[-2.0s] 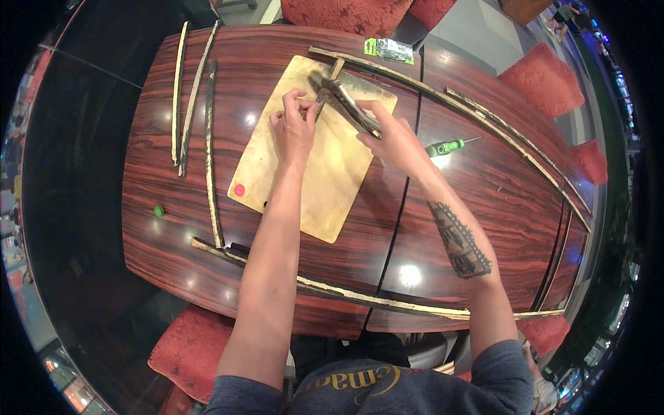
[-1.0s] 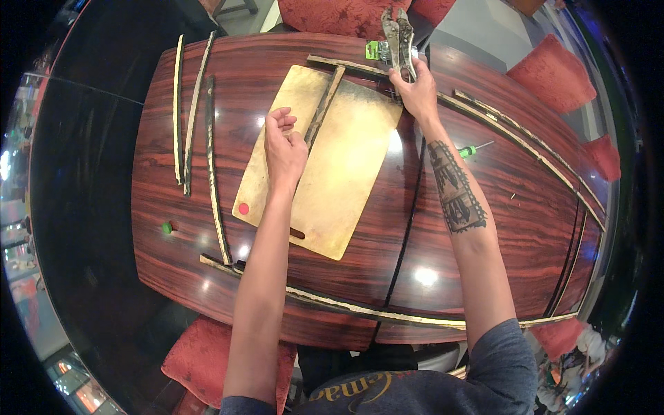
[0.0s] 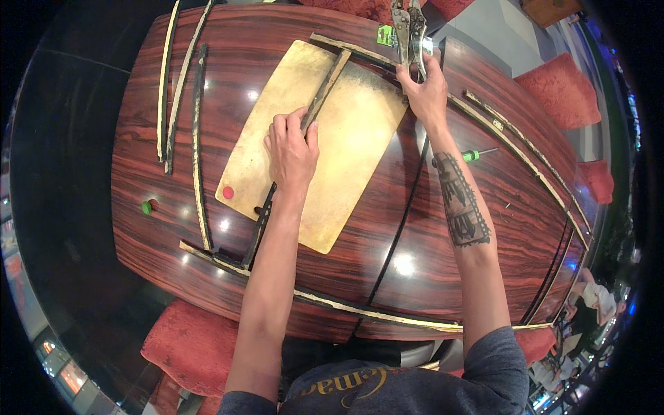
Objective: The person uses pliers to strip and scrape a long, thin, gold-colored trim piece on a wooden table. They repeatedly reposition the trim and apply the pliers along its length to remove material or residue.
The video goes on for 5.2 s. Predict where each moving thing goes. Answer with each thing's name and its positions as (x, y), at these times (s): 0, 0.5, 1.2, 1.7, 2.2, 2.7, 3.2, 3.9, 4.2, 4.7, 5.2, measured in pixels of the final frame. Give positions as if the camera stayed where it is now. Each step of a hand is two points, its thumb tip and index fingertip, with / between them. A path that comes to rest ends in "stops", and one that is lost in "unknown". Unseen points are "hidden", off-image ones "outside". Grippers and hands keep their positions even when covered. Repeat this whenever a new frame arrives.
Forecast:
metal locking pliers: (410, 44) (408, 44) (410, 45) (410, 46) (347, 92) (338, 93) (341, 94) (371, 93) stops
gold and black trim strip: (311, 114) (311, 112) (313, 110) (314, 111) (313, 113) (317, 105) (318, 101) (312, 111) stops
left hand: (315, 125)/(303, 110) (320, 115)/(304, 101) (320, 116)/(310, 102) (322, 113)/(310, 101) (322, 114)/(310, 106) (321, 115)/(315, 107) (321, 114)/(317, 106) (320, 115)/(302, 93) (320, 115)/(305, 96) stops
right hand: (397, 66)/(416, 55) (399, 67)/(415, 57) (399, 65)/(414, 59) (402, 68)/(418, 54) (373, 134)/(372, 99) (371, 132)/(365, 99) (367, 132)/(367, 104) (372, 120)/(374, 99) (334, 108)/(333, 100) (333, 111)/(332, 103) (328, 97)/(321, 93)

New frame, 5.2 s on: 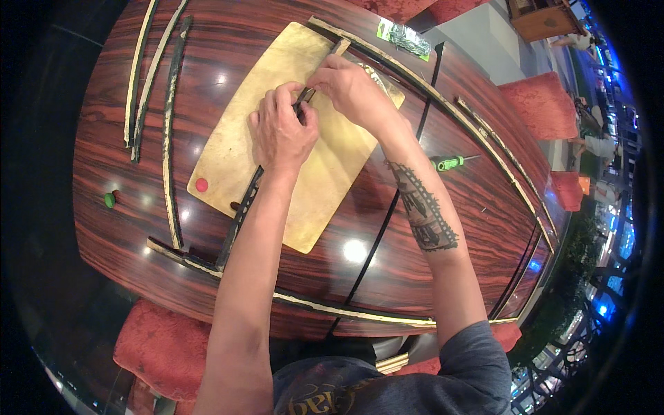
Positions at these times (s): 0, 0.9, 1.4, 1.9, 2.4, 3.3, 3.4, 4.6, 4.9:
metal locking pliers: (382, 87) (382, 87) (382, 87) (382, 108) (382, 93) (353, 95) (347, 94) (360, 89) (354, 95)
gold and black trim strip: (303, 101) (302, 100) (305, 94) stops
right hand: (320, 87)/(312, 82) (315, 92)/(302, 84) (323, 83)/(317, 68) (380, 137)/(397, 103) (383, 117)/(379, 87) (360, 120)/(366, 80) (357, 127)/(361, 87) (367, 118)/(369, 74) (361, 122)/(365, 76)

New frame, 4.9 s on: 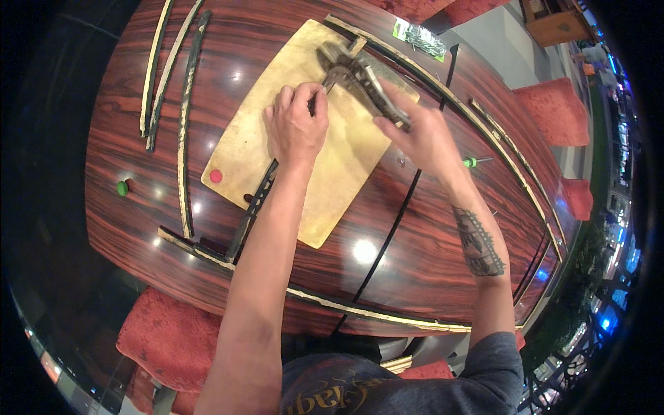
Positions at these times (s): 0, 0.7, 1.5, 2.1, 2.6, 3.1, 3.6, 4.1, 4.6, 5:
metal locking pliers: (371, 89) (370, 90) (374, 90) (367, 90) (378, 80) (370, 103) (358, 90) (367, 91) (374, 83) (359, 73)
right hand: (377, 118)/(382, 73) (378, 120)/(380, 74) (382, 112)/(384, 69) (376, 122)/(378, 81) (376, 116)/(386, 83) (383, 141)/(378, 112) (361, 116)/(363, 79) (370, 112)/(372, 73) (355, 98)/(369, 93) (350, 90)/(375, 92)

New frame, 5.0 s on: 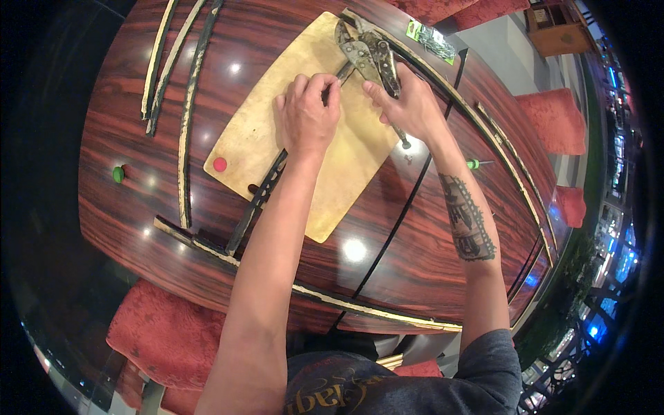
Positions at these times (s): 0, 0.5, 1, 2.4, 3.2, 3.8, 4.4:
metal locking pliers: (378, 68) (383, 61) (373, 74) (377, 71) (372, 76) (370, 78) (415, 170)
gold and black trim strip: (341, 79) (342, 77) (339, 79) (340, 79) (338, 80) (332, 82) (310, 91)
left hand: (336, 83)/(329, 82) (336, 83)/(329, 83) (334, 83)/(328, 83) (334, 84)/(329, 82) (335, 84)/(329, 82) (325, 85)/(319, 84) (316, 98)/(310, 74)
right hand: (363, 84)/(386, 89) (373, 75)/(392, 77) (373, 83)/(395, 82) (371, 88)/(394, 84) (371, 96)/(395, 90) (369, 99)/(390, 95) (406, 185)/(408, 179)

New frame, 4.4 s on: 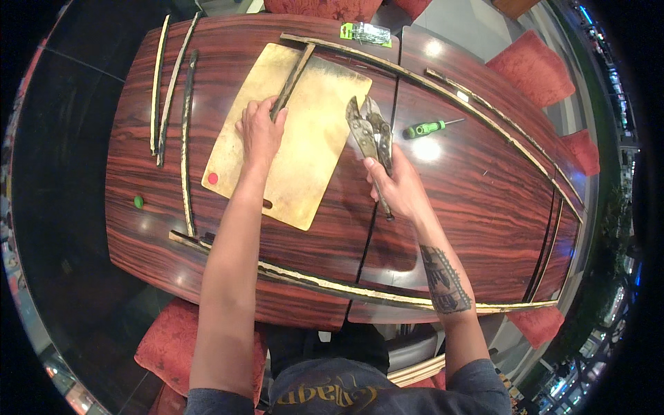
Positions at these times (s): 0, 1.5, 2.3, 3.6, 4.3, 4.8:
metal locking pliers: (375, 145) (335, 48) (329, 60) (318, 80) (312, 88) (317, 69)
left hand: (284, 113)/(274, 96) (289, 114)/(277, 109) stops
right hand: (366, 159)/(374, 157) (327, 53)/(342, 51) (324, 69)/(337, 71) (319, 93)/(328, 77) (315, 92)/(324, 69) (316, 84)/(326, 69)

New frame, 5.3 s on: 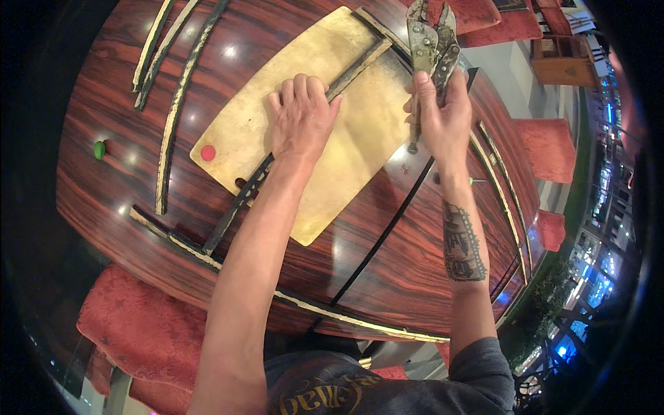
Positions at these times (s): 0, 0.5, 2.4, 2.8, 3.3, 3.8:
metal locking pliers: (431, 62) (376, 88) (392, 73) (424, 61) (384, 107) (383, 107)
gold and black trim strip: (333, 93) (333, 91) (334, 93) (334, 92) (337, 85) (291, 128)
small thin nail: hidden hidden hidden hidden (217, 80) (205, 89)
right hand: (418, 72)/(424, 68) (383, 99)/(398, 76) (392, 86)/(408, 82) (405, 74)/(417, 77) (374, 115)/(374, 116) (369, 115)/(373, 115)

